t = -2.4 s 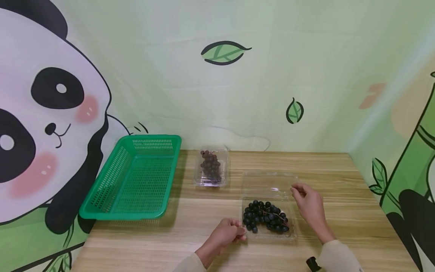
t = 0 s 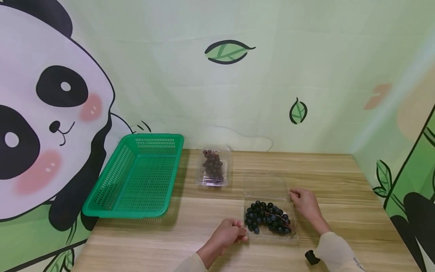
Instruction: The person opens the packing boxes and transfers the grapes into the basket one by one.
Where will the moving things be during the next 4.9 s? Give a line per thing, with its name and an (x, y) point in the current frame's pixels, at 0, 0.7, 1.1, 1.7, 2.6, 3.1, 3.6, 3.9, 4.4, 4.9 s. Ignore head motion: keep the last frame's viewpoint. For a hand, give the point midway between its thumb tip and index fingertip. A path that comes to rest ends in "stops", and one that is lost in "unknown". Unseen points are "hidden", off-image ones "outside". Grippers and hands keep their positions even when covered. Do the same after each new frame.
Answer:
right hand: (282, 188) (282, 188) (281, 188) (281, 187) (282, 191) (285, 200) (286, 205) (286, 207) stops

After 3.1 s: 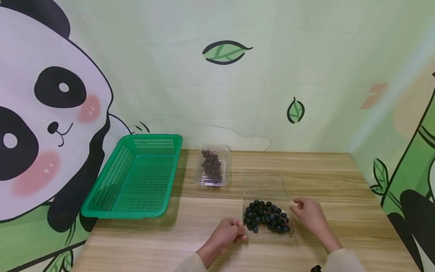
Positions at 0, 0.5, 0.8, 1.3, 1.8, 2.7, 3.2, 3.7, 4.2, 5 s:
left hand: (240, 220) (240, 220) (241, 220) (241, 220) (240, 220) (241, 205) (262, 200) (277, 210) (279, 211) (279, 218)
right hand: (283, 198) (285, 203) (285, 205) stops

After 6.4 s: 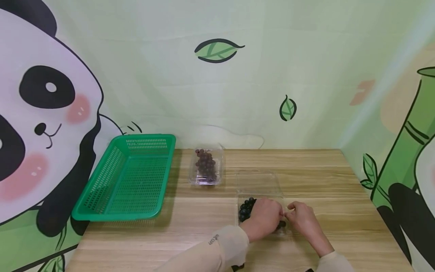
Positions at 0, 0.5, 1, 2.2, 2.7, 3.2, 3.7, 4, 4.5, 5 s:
bunch of black grapes: (257, 211) (262, 214) (269, 217) (273, 201) (276, 195) (276, 188) (275, 186) (275, 185) (269, 184) (259, 183)
left hand: (274, 209) (274, 206) (271, 200) (271, 179) (273, 173) (274, 164) (274, 162) (273, 162) (267, 162) (257, 161)

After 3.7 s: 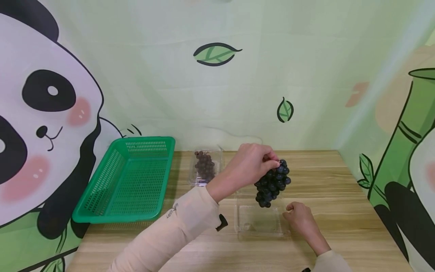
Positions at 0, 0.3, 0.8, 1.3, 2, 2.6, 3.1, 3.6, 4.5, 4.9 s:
bunch of black grapes: (273, 183) (271, 182) (266, 182) (256, 181) (240, 179) (228, 177) (216, 176) (204, 175) (178, 174) (170, 173)
left hand: (272, 162) (271, 162) (265, 162) (256, 162) (239, 161) (227, 159) (215, 158) (202, 157) (176, 155) (167, 154)

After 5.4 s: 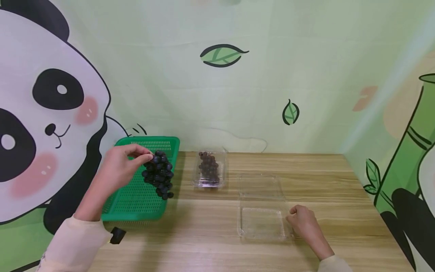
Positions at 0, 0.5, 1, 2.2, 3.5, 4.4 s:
bunch of black grapes: (158, 174) (141, 174) (123, 175) (97, 182) (115, 167) (121, 155)
left hand: (155, 154) (137, 154) (118, 155) (90, 163) (108, 148) (115, 138)

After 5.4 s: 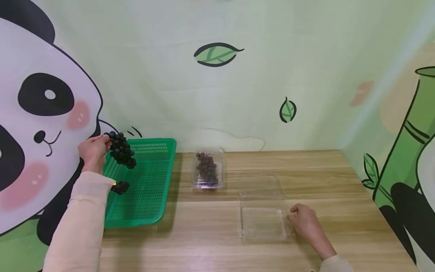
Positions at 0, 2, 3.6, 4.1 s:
bunch of black grapes: (121, 150) hidden (126, 171) (125, 175)

